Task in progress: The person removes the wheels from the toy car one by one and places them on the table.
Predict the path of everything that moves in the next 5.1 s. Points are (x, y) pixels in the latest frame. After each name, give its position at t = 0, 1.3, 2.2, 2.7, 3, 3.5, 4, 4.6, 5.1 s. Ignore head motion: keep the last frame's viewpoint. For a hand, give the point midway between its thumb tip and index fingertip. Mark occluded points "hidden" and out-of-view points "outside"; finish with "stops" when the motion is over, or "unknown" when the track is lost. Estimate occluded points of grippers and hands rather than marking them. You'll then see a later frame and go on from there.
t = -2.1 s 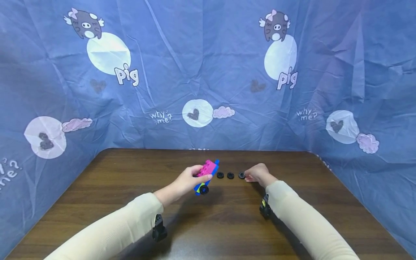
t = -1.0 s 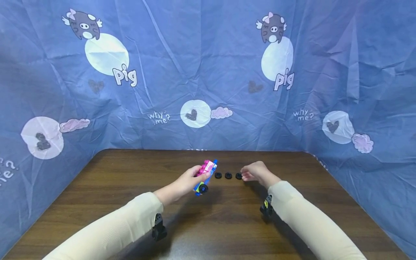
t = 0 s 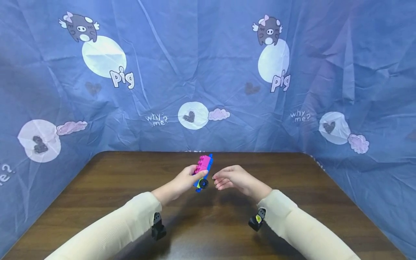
black toy wheel: (203, 183) (206, 180) (205, 179) (207, 176) (215, 172) (228, 166) (236, 164) (248, 171) (249, 176)
right hand: (213, 175) (203, 182) (203, 180) (206, 174) (214, 170) (227, 163) (236, 162) (246, 170) (248, 175)

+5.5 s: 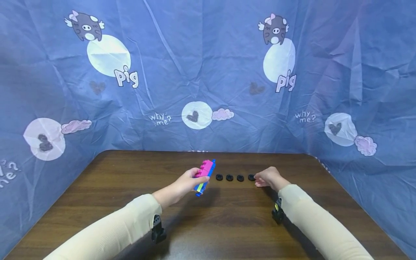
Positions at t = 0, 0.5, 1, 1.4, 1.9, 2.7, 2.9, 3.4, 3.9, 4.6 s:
pink and blue toy car: (205, 176) (209, 177) (211, 174) (214, 175) (216, 177) (213, 171) (211, 169) (203, 162) (198, 166) (192, 173)
left hand: (205, 174) (210, 175) (209, 173) (211, 175) (212, 176) (205, 167) (201, 164) (193, 158) (188, 163) (182, 169)
right hand: (251, 176) (251, 173) (241, 168) (228, 164) (225, 171) (223, 169) (221, 165) (212, 160) (206, 164) (200, 170)

